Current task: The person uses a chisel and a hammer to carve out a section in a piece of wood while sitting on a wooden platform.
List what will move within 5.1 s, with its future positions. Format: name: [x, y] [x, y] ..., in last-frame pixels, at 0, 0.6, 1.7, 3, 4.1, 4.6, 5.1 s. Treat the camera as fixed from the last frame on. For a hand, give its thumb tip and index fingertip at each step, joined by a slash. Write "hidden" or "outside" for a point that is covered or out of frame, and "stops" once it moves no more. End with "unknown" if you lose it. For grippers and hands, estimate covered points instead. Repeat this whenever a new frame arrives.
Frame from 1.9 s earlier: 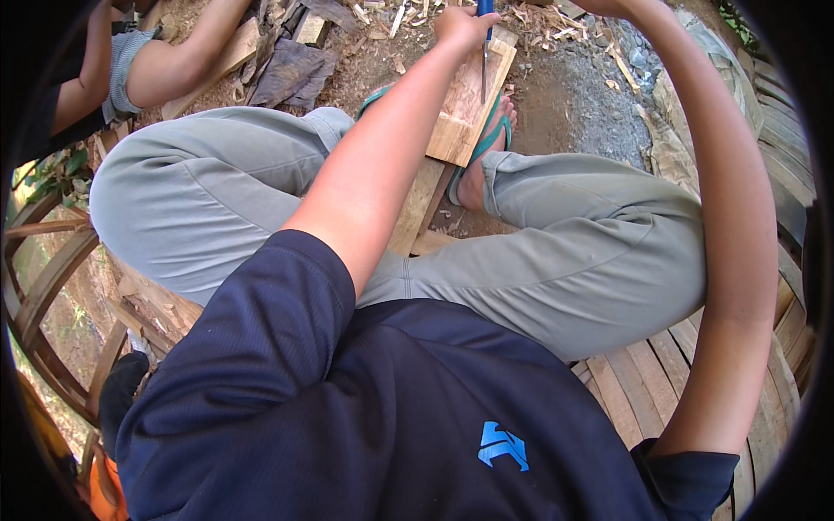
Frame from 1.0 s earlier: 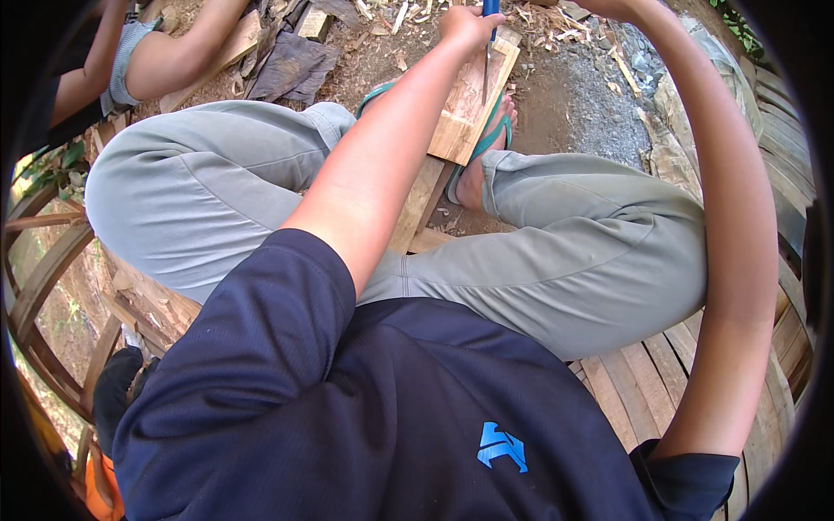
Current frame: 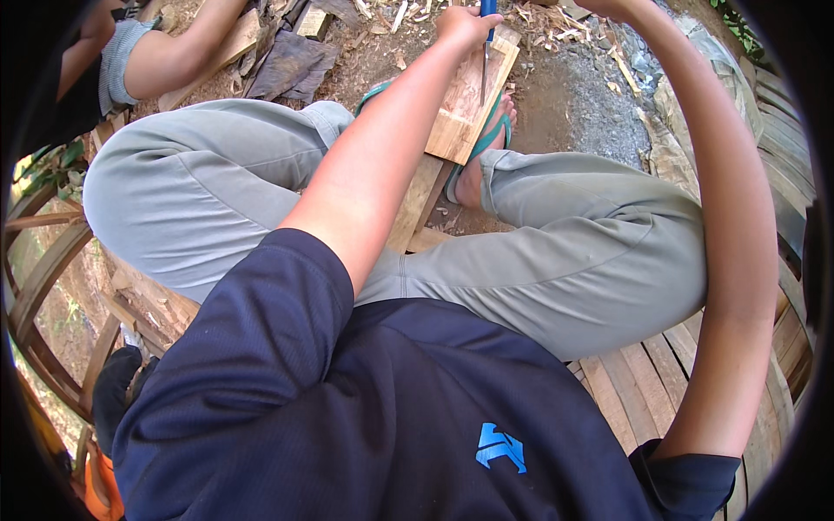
blue-handled chisel: [486, 38] [480, 37] [491, 38] [480, 41] [484, 40] [475, 41] [469, 23]
left hand: [499, 18]/[486, 19] [490, 17]/[477, 20] [506, 22]/[492, 27] [494, 22]/[479, 31] [497, 27]/[482, 33] [493, 36]/[479, 28] [477, 12]/[458, 4]
right hand: outside outside [554, 1]/outside outside outside outside outside

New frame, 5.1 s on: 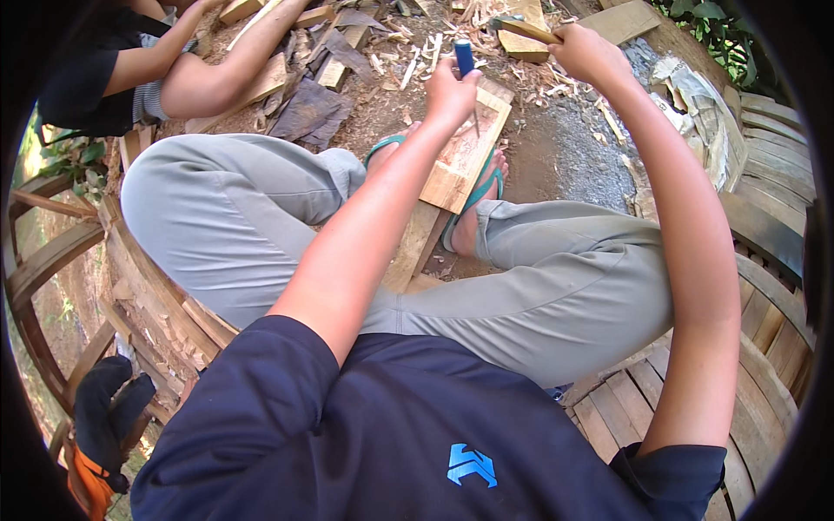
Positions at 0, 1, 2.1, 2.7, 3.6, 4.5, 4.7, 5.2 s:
blue-handled chisel: [469, 83] [476, 100] [495, 122] [484, 112] stops
claw hammer with wooden handle: [534, 33] [550, 64] [537, 141] [561, 135] [544, 117] [550, 114] [549, 101] [522, 117]
left hand: [476, 73]/[460, 65] [489, 100]/[480, 91] [516, 134]/[509, 112] [501, 111]/[495, 102] [502, 116]/[497, 104] [493, 112]/[490, 100] stops
right hand: [553, 45]/[559, 37] [584, 118]/[591, 85] [562, 199]/[576, 164] [569, 203]/[590, 168] [561, 190]/[571, 149] [579, 189]/[591, 149] [583, 183]/[596, 139] [548, 189]/[552, 152]

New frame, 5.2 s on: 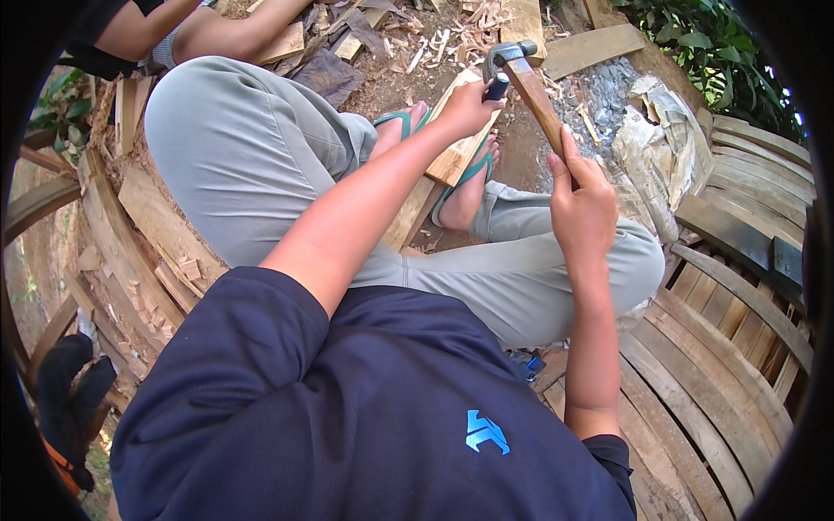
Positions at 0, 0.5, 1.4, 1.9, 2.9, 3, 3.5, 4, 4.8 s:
blue-handled chisel: [491, 98] [498, 108] [504, 126] [490, 98] [489, 96] [489, 100] [488, 102] [495, 109] [486, 92]
claw hammer with wooden handle: [537, 102] [544, 113] [541, 130] [560, 114] [532, 101] [534, 107] [538, 116] [543, 117] [543, 104]
left hand: [502, 104]/[499, 91] [507, 119]/[507, 105] [517, 144]/[519, 126] [496, 103]/[496, 94] [493, 106]/[491, 95] [495, 107]/[494, 97] [501, 113]/[499, 102] [511, 118]/[514, 106] [498, 97]/[495, 88]
right hand: [552, 160]/[558, 132] [562, 169]/[571, 142] [556, 179]/[565, 154] [573, 171]/[583, 145] [552, 150]/[557, 125] [556, 155]/[561, 130] [561, 168]/[570, 143] [561, 171]/[569, 144] [568, 158]/[574, 130]

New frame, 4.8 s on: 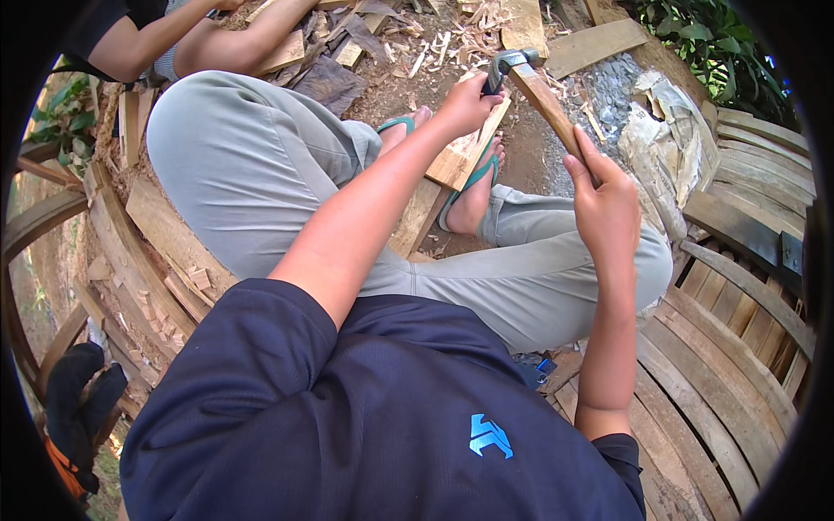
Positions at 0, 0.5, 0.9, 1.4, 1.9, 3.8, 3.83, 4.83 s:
blue-handled chisel: [490, 94] [491, 104] [494, 101] [494, 104] [509, 120] [493, 108] [493, 109] [480, 95]
claw hammer with wooden handle: [547, 106] [533, 109] [549, 98] [550, 115] [574, 110] [554, 106] [560, 103] [571, 122]
left hand: [502, 98]/[498, 89] [508, 110]/[506, 101] [508, 110]/[506, 99] [513, 115]/[512, 103] [521, 127]/[528, 111] [510, 121]/[507, 108] [511, 121]/[508, 108] [492, 95]/[486, 85]
right hand: [574, 160]/[579, 131] [564, 153]/[566, 124] [570, 153]/[576, 128] [575, 165]/[582, 138] [587, 163]/[598, 140] [572, 165]/[583, 131] [570, 168]/[580, 135] [585, 179]/[598, 153]

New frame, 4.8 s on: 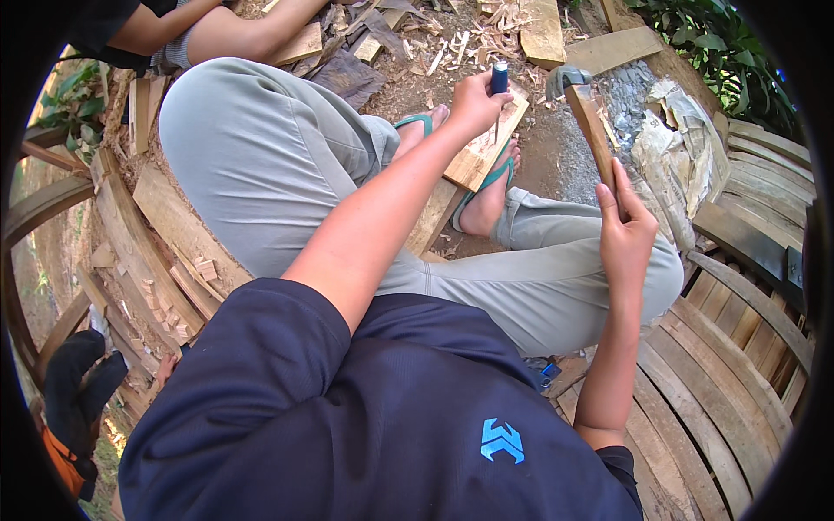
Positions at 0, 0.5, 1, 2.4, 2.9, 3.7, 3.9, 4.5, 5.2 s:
blue-handled chisel: [498, 96] [501, 97] [499, 103] [511, 106] [520, 132] [500, 107] [503, 111] stops
claw hammer with wooden handle: [590, 128] [578, 104] [575, 106] [570, 105] [566, 122] [570, 98] [553, 118] [558, 116] [574, 112]
left hand: [510, 97]/[504, 87] [515, 101]/[510, 91] [513, 106]/[510, 94] [519, 115]/[516, 102] [531, 145]/[529, 125] [512, 106]/[508, 96] [512, 115]/[507, 105] [519, 123]/[516, 110] [518, 118]/[517, 108]
right hand: [602, 186]/[616, 160] [598, 168]/[610, 137] [591, 164]/[601, 132] [582, 161]/[588, 132] [582, 173]/[590, 149] [589, 156]/[597, 129] [578, 170]/[583, 140] [584, 169]/[590, 139] [582, 174]/[592, 144]

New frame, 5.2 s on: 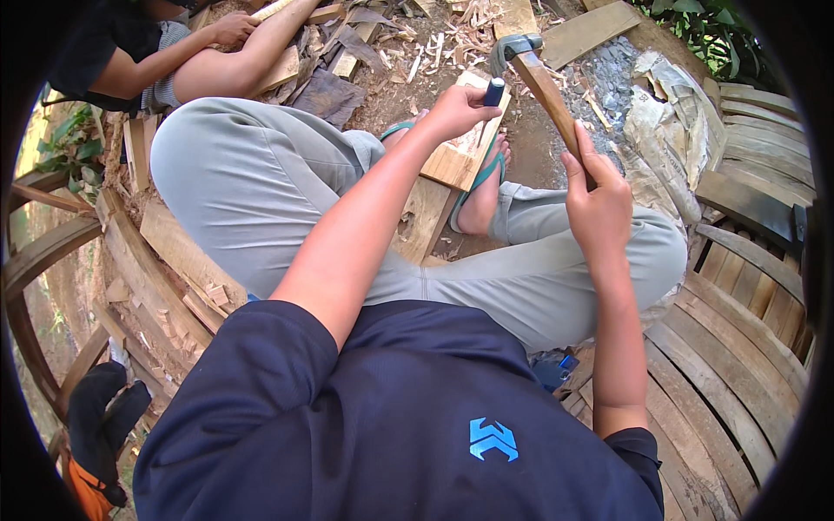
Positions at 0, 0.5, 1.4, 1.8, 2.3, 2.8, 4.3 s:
blue-handled chisel: [487, 108] [519, 160] [467, 100] [479, 105] [481, 106] [483, 107] [471, 94]
claw hammer with wooden handle: [549, 98] [552, 113] [551, 111] [540, 97] [526, 100] [523, 106] [557, 99]
left hand: [499, 113]/[498, 103] [523, 168]/[531, 150] [482, 88]/[468, 85] [498, 102]/[488, 95] [500, 104]/[492, 96] [491, 108]/[492, 97] [474, 86]/[475, 78]
right hand: [565, 160]/[572, 128] [568, 158]/[578, 133] [566, 157]/[575, 133] [562, 153]/[568, 123] [557, 148]/[558, 117] [555, 150]/[557, 120] [572, 143]/[582, 119]

